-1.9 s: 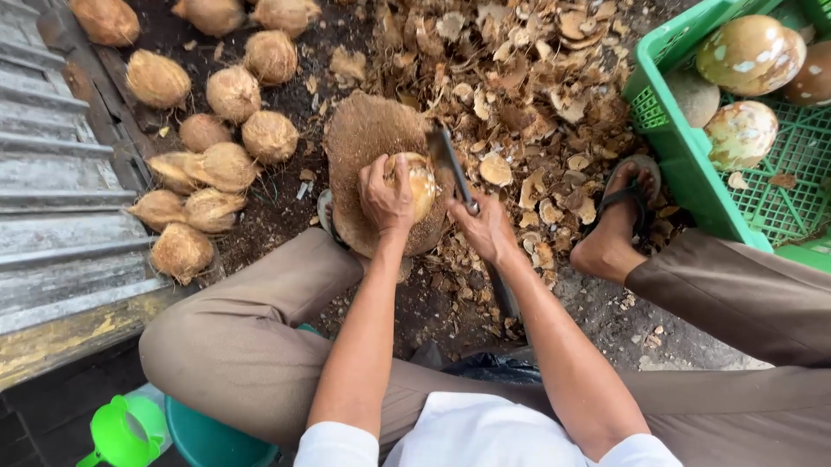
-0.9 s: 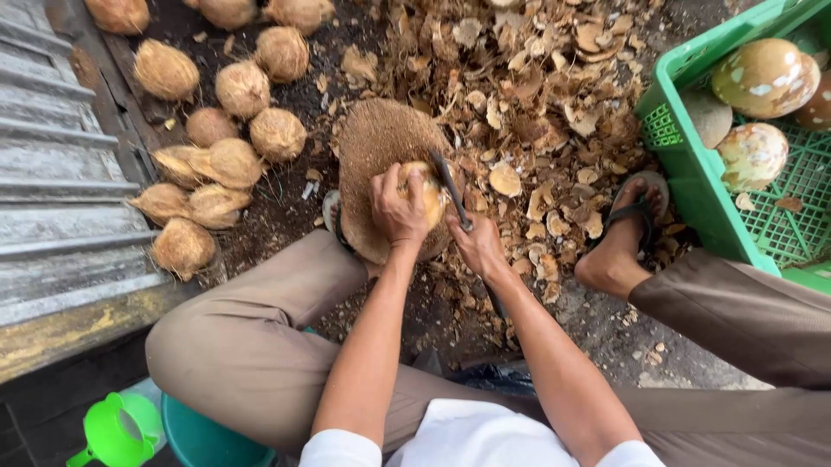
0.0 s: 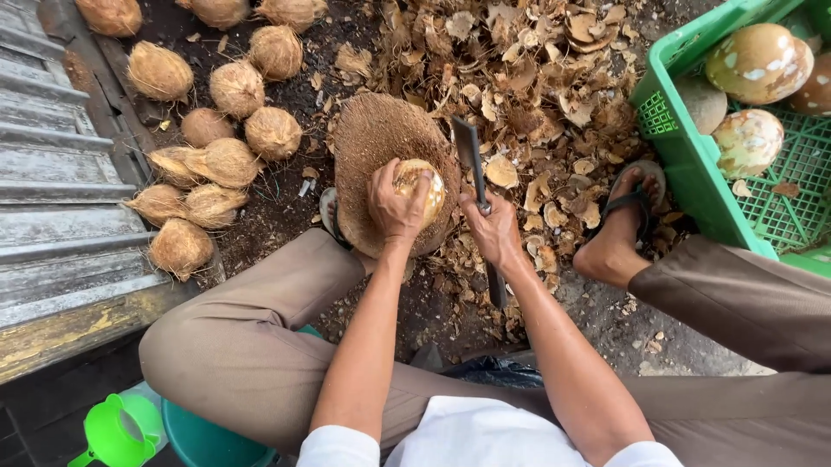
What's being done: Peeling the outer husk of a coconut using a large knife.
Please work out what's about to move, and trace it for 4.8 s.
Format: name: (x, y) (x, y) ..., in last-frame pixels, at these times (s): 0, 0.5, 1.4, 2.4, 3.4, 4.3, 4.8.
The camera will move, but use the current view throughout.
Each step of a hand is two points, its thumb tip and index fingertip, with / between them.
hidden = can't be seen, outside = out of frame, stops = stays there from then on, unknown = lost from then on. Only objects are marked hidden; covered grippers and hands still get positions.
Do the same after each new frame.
large dark knife: (482, 204) (471, 203) (480, 204) (484, 211) (465, 218) (499, 187) (485, 204)
left hand: (425, 173)/(401, 160) (412, 165)/(401, 159) (417, 170)/(398, 165) (411, 171)/(385, 171) (410, 179)/(386, 176) (397, 173)/(386, 177) (396, 174)/(386, 178)
right hand: (463, 197)/(467, 218) (453, 198)/(452, 216) (460, 199)/(460, 216) (463, 207)/(466, 213) (449, 213)/(449, 232) (473, 185)/(474, 206) (464, 198)/(465, 219)

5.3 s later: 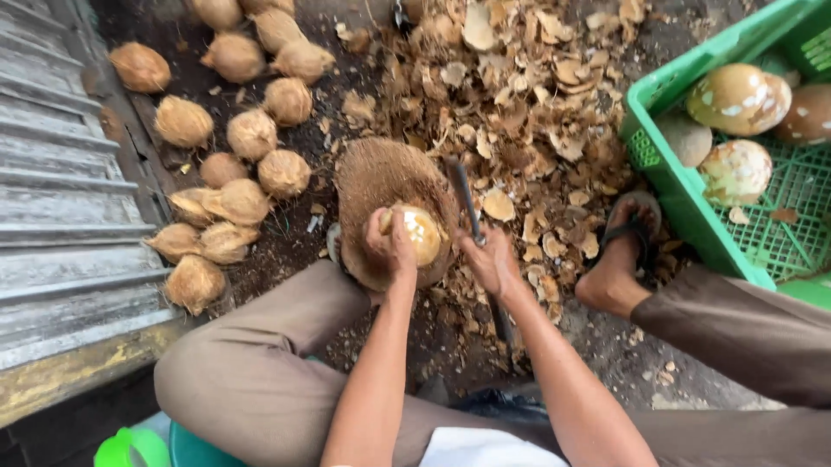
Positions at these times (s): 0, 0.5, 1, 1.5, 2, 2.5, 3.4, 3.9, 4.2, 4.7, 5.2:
large dark knife: (478, 237) (473, 231) (461, 243) (469, 241) (466, 247) (460, 263) (475, 233) (471, 233) (477, 221) (469, 225) (456, 239)
right hand: (460, 236)/(459, 253) (450, 229)/(458, 251) (451, 253)/(446, 252) (451, 241)/(456, 255) (441, 248)/(450, 262) (438, 264)/(447, 269) (453, 226)/(455, 235) (449, 223)/(447, 240) (457, 214)/(460, 234) (441, 220)/(448, 244) (442, 247)/(444, 255)

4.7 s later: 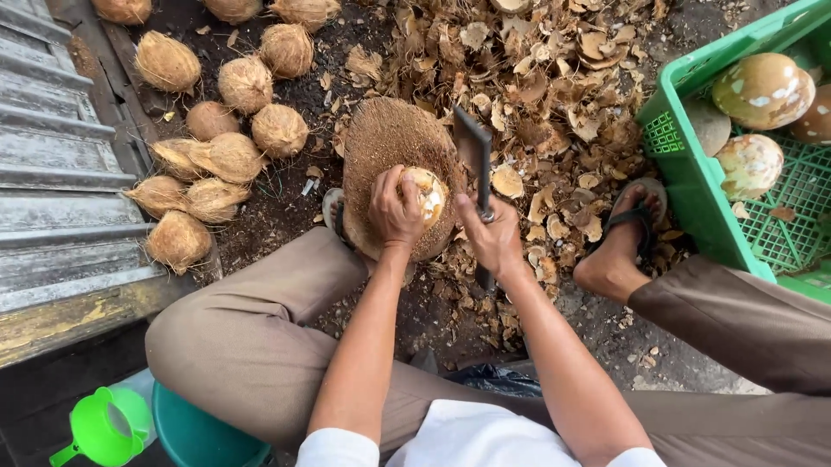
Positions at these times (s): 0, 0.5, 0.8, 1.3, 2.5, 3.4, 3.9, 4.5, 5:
large dark knife: (484, 206) (467, 219) (496, 202) (493, 205) (485, 207) (469, 229) (471, 224) (468, 245) (469, 241)
left hand: (405, 177)/(405, 167) (409, 180)/(408, 168) (415, 187)/(411, 173) (416, 183)/(407, 174) (412, 182)/(399, 173) (420, 191)/(406, 175) stops
right hand: (457, 199)/(461, 224) (452, 227)/(453, 235) (470, 195)/(471, 219) (470, 199)/(474, 222) (466, 202)/(466, 222) (449, 231)/(450, 243) (450, 230)/(452, 245) (448, 250)/(452, 253) (450, 251)/(458, 247)

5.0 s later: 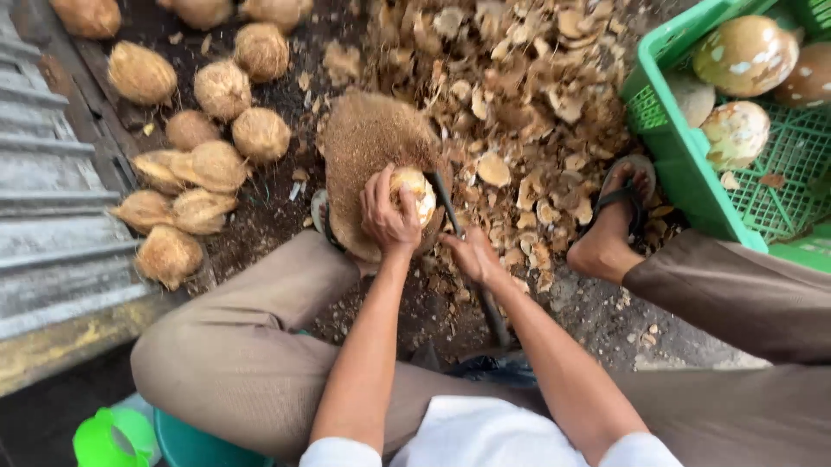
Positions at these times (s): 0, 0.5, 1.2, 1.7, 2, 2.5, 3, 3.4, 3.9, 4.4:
large dark knife: (460, 233) (471, 210) (474, 215) (453, 225) (475, 219) (469, 220) (461, 220) (458, 231) stops
left hand: (403, 187)/(393, 168) (406, 188)/(393, 171) (393, 163)/(378, 164) (391, 164)/(392, 173) (388, 165)/(390, 172) (417, 173)/(379, 168) (400, 167)/(389, 171) stops
right hand: (441, 245)/(449, 241) (447, 202)/(448, 223) (460, 228)/(462, 228) (440, 224)/(451, 230) (456, 214)/(463, 233) (449, 218)/(457, 238) (443, 220)/(447, 239) (442, 226)/(444, 238) stops

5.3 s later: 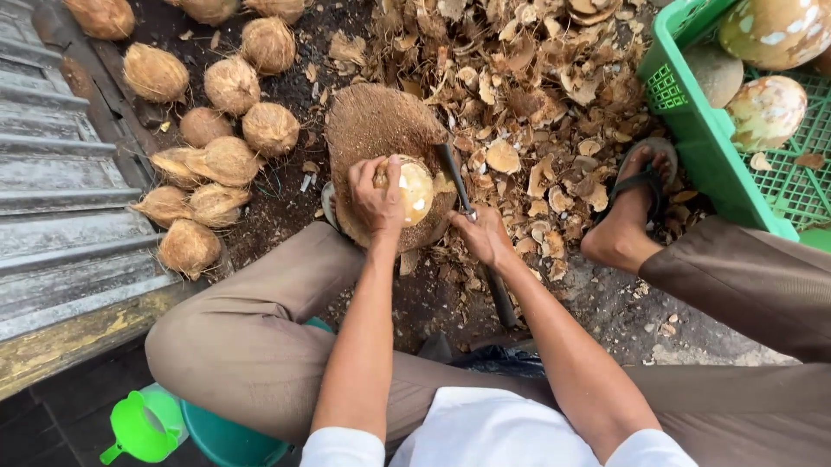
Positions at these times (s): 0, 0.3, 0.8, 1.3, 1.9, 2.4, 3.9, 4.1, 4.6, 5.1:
large dark knife: (469, 213) (484, 193) (470, 208) (466, 201) (486, 194) (467, 208) (471, 201) (487, 212) (467, 212) (467, 219)
left hand: (394, 156)/(389, 163) (419, 153)/(398, 151) (398, 156)/(404, 158) (396, 157)/(408, 163) (398, 157)/(408, 164) (400, 162)/(407, 162) (402, 159)/(401, 162) (412, 163)/(405, 157) (408, 172)/(394, 156) (408, 171)/(395, 157)
right hand: (449, 215)/(454, 229) (464, 190)/(471, 208) (453, 212)/(461, 228) (440, 202)/(449, 220) (461, 188)/(465, 211) (443, 207)/(447, 226) (450, 200)/(459, 208) (469, 208)/(475, 222) (445, 212)/(449, 235) (448, 223)/(452, 239)

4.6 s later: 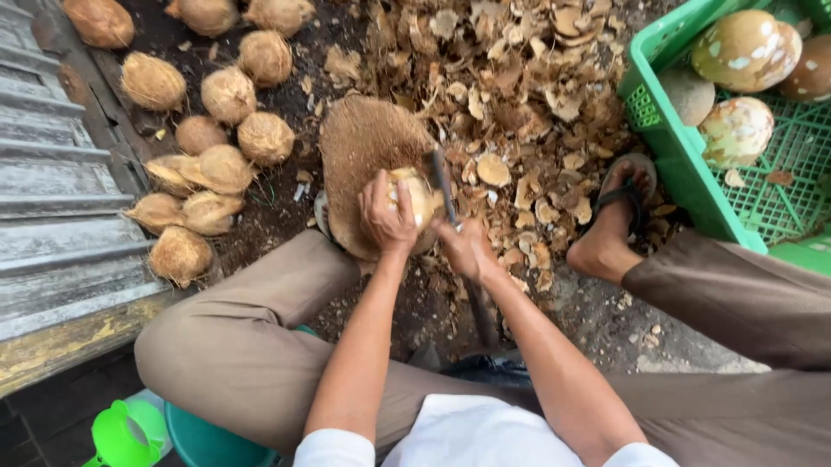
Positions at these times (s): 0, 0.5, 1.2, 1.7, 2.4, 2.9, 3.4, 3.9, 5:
large dark knife: (456, 224) (457, 231) (470, 218) (449, 226) (466, 211) (466, 214) (472, 214) (469, 213) (459, 211)
left hand: (400, 185)/(387, 169) (401, 184)/(388, 170) (404, 182)/(377, 170) (393, 181)/(380, 173) (400, 181)/(389, 174) (414, 185)/(380, 171) (402, 177)/(385, 173) (396, 172)/(383, 170) (388, 170)/(390, 169)
right hand: (435, 224)/(439, 246) (438, 235)/(441, 251) (450, 221)/(466, 212) (437, 229)/(437, 242) (442, 207)/(443, 224) (442, 214)/(451, 231) (452, 216)/(455, 228) (447, 209)/(451, 231) (435, 211)/(443, 235)

